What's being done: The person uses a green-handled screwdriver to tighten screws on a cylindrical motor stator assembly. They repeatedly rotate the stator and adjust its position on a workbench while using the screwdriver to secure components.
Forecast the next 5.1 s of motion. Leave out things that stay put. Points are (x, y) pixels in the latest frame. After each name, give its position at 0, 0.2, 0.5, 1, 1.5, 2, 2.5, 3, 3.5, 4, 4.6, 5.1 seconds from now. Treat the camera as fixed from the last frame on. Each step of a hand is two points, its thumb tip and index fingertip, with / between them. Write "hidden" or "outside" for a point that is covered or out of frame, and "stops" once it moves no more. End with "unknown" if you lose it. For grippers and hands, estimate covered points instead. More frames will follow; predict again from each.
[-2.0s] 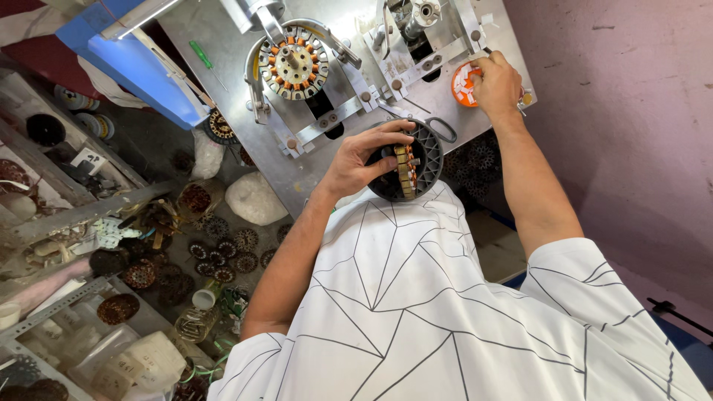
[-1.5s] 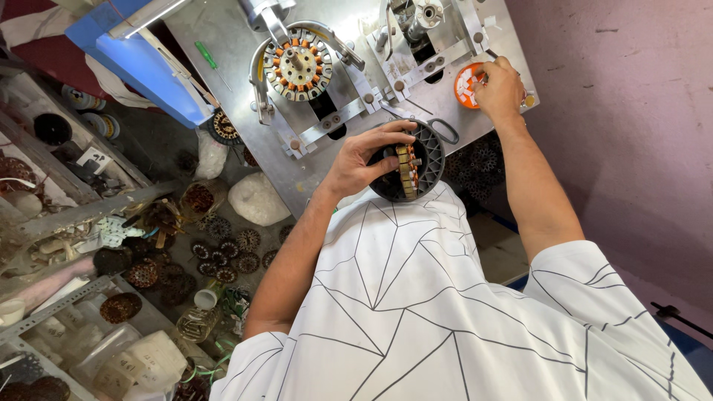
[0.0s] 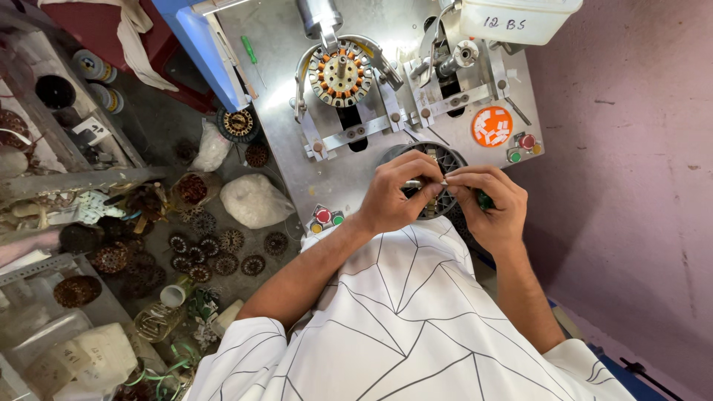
green-handled screwdriver: (485, 200) (473, 202) (473, 200) (478, 209) (468, 209) (465, 206) (479, 186) (477, 181) (465, 194) (499, 200) hidden hidden
left hand: (439, 186)/(438, 179) (435, 191)/(438, 185) (437, 191)/(438, 181) (420, 188)/(446, 161) (434, 197)/(446, 174) (429, 187)/(445, 173) (430, 192)/(446, 170) (421, 195)/(444, 167) (427, 196)/(441, 173) (429, 213)/(445, 161) (437, 216)/(450, 169) (437, 221)/(449, 170)
right hand: (454, 183)/(451, 177) (449, 190)/(452, 185) (449, 189)/(452, 182) (452, 193)/(459, 185) (447, 191)/(453, 185) (446, 193)/(451, 184) (447, 195)/(449, 184) (447, 195)/(454, 184) (439, 197)/(443, 189) (487, 198)/(493, 183) (464, 276)/(476, 268) (457, 280)/(472, 274)

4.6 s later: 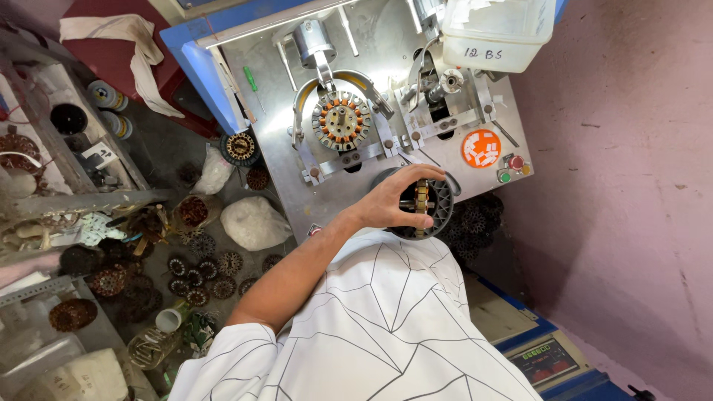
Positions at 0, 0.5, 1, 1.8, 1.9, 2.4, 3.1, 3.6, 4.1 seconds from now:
green-handled screwdriver: hidden hidden hidden hidden (497, 273) (485, 228) (463, 213) (485, 195) (490, 196)
left hand: (430, 226)/(442, 180) (431, 231)/(441, 182) (432, 233)/(441, 184) (429, 247)/(447, 177) (429, 244)/(448, 178) (421, 210)/(437, 177) stops
right hand: (461, 292)/(473, 284) (454, 296)/(470, 290) (456, 297)/(476, 292) (468, 271)/(496, 275) (485, 259)/(516, 266) (459, 218)/(511, 214) (450, 213)/(477, 213) (461, 197)/(496, 186) (473, 193)/(508, 193)

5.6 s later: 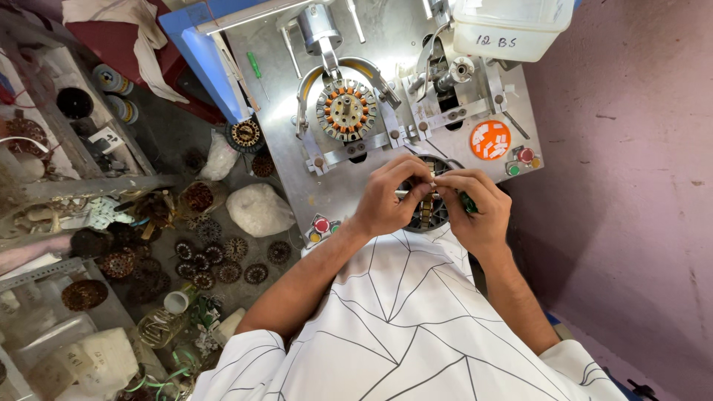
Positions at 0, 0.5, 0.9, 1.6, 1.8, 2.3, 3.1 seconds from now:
green-handled screwdriver: (468, 204) (468, 206) (471, 219) (463, 220) (461, 216) (474, 204) (477, 195)
small white insulation piece: (433, 182) (440, 192) (443, 197) (443, 197) (440, 196) hidden hidden
left hand: (427, 185)/(427, 177) (433, 196)/(434, 186) (418, 197)/(440, 167) (426, 204)/(444, 183) (426, 199)/(444, 182) (428, 200)/(443, 182) (423, 205)/(443, 180)
right hand: (441, 185)/(440, 177) (448, 194)/(450, 187) (446, 203)/(451, 197) (445, 202)/(449, 195) (444, 202)/(446, 196) (444, 207)/(448, 197) (445, 203)/(452, 192)

